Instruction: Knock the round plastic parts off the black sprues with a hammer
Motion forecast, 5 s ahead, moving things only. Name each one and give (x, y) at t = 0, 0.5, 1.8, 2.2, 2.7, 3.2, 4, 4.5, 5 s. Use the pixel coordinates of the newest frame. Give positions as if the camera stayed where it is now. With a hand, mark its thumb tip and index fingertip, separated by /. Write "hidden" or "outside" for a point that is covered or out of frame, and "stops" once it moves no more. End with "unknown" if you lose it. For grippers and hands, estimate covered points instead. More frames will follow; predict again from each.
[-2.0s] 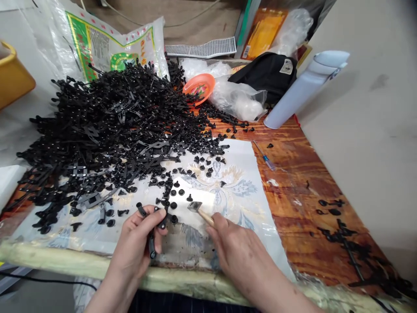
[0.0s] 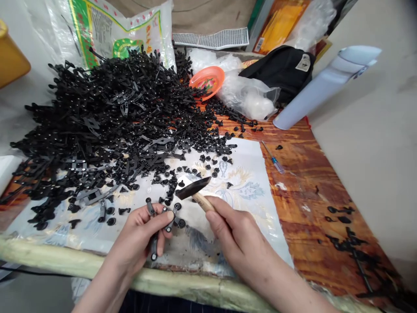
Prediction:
wooden-handled hammer: (201, 199) (207, 205) (187, 214) (213, 185) (228, 201) (209, 187) (221, 195) (216, 199) (219, 201)
black cross-linked plastic piece: (156, 227) (160, 227) (154, 225) (151, 227) (198, 263) (183, 248) (183, 245) (188, 245) (186, 245)
left hand: (175, 212)/(166, 220) (178, 212)/(169, 218) (174, 210)/(166, 217) (175, 214)/(165, 222) (193, 311)/(185, 243) (185, 227)/(183, 234) (186, 223)/(184, 232) (192, 223)/(189, 232) (193, 225)/(187, 233)
right hand: (209, 215)/(198, 212) (217, 219)/(207, 223) (205, 224)/(192, 204) (205, 197)/(207, 203) (203, 225)/(207, 219) (205, 205)/(204, 203) (229, 207)/(224, 220) (227, 215)/(219, 214) (230, 219)/(216, 205)

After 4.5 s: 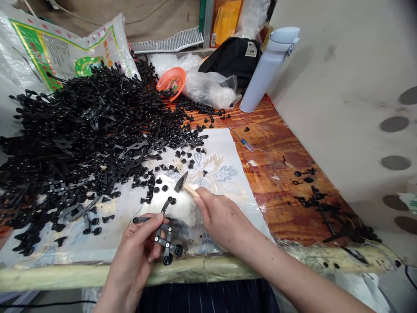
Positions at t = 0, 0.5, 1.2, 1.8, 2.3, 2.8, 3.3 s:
wooden-handled hammer: (189, 189) (189, 190) (182, 194) (170, 175) (166, 191) (189, 188) (185, 193)
black cross-linked plastic piece: (164, 234) (164, 235) (162, 236) (148, 224) (158, 232) (166, 226) (166, 226)
left hand: (165, 214)/(166, 223) (168, 216)/(166, 225) (165, 211)/(166, 229) (149, 214)/(146, 231) (158, 217)/(154, 236) (168, 211)/(156, 229) (172, 212)/(163, 230)
right hand: (199, 200)/(195, 202) (199, 202)/(189, 194) (199, 210)/(182, 192) (175, 191)/(173, 191) (171, 203)/(175, 205) (197, 196)/(198, 211) (200, 203)/(186, 192)

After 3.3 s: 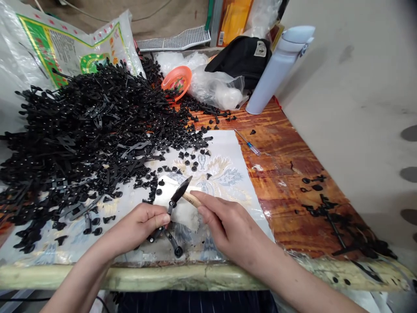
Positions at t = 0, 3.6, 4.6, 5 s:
wooden-handled hammer: (190, 197) (248, 191) stops
black cross-linked plastic piece: hidden (146, 254) (135, 250) (135, 250)
left hand: (174, 216)/(165, 234) (156, 258)/(154, 254) (140, 231)/(147, 232) (141, 231)/(148, 231)
right hand: (205, 209)/(190, 196) (165, 239)/(162, 243) (177, 172)/(173, 175) (169, 184)/(167, 190)

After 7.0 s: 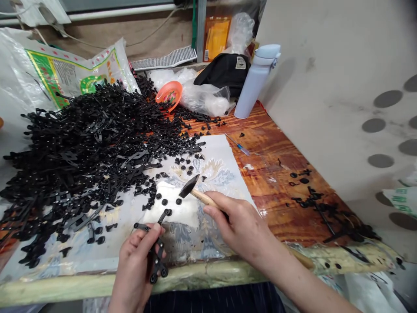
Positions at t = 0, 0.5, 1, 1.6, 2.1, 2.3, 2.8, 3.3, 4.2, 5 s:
wooden-handled hammer: (201, 197) (187, 202) (178, 203) (190, 201) (179, 207) (177, 207) (174, 209) (199, 188) (201, 196) (201, 196)
black cross-linked plastic piece: (156, 248) (156, 244) (153, 248) (152, 245) (153, 246) (152, 247) (150, 246) (146, 225) (170, 216) (172, 215)
left hand: (162, 225)/(158, 238) (163, 223)/(156, 242) (162, 222)/(152, 248) (159, 217)/(157, 231) (163, 220)/(150, 245) (163, 221)/(148, 245) (162, 223)/(147, 243) (151, 218)/(145, 237) (172, 211)/(164, 231) (174, 212)/(166, 231)
right hand: (210, 208)/(201, 203) (196, 218)/(181, 196) (194, 213)/(179, 198) (204, 213)/(189, 197) (197, 217)/(182, 200) (195, 216)/(181, 197) (192, 218)/(179, 204) (208, 199)/(196, 186) (213, 208)/(201, 196) (214, 207)/(201, 196)

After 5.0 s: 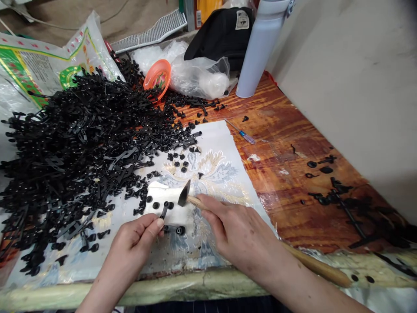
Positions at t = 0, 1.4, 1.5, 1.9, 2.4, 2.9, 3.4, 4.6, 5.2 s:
wooden-handled hammer: (194, 201) (180, 203) (173, 210) (178, 197) (173, 217) (150, 197) (161, 197) (167, 217) (158, 196)
black cross-linked plastic piece: (163, 223) (164, 225) (166, 228) (164, 226) (133, 248) (134, 242) (146, 238) (159, 235) (159, 246)
left hand: (165, 219)/(158, 241) (163, 219)/(154, 240) (163, 218)/(154, 241) (161, 219)/(153, 240) (134, 249)/(139, 222) (135, 235)/(134, 259) (144, 225)/(142, 250) (157, 221)/(143, 245) (161, 230)/(146, 253)
right hand: (210, 213)/(196, 198) (195, 217)/(175, 195) (194, 218)/(180, 200) (186, 208)/(178, 193) (157, 248)/(169, 230) (160, 212)/(162, 214) (166, 212)/(168, 212) (189, 227)/(171, 207) (160, 221)/(164, 212)

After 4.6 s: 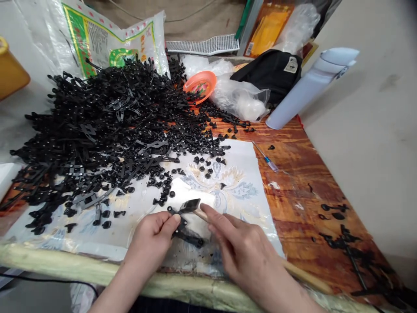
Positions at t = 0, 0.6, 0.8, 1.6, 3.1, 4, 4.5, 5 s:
wooden-handled hammer: (200, 213) (200, 191) (187, 203) (180, 198) (196, 206) (258, 168) (273, 204) (273, 204)
black cross-linked plastic piece: (182, 228) (183, 238) (188, 257) (156, 237) (164, 229) hidden hidden hidden
left hand: (184, 214)/(165, 233) (187, 224)/(169, 241) (182, 246)/(179, 243) (169, 222)/(158, 227) (181, 213)/(169, 220) unknown
right hand: (219, 229)/(203, 204) (195, 214)/(196, 208) (182, 224)/(186, 224) (186, 209)/(187, 214) (215, 223)/(199, 201) (266, 181)/(264, 164) (182, 173)/(175, 173) (184, 194)/(181, 195)

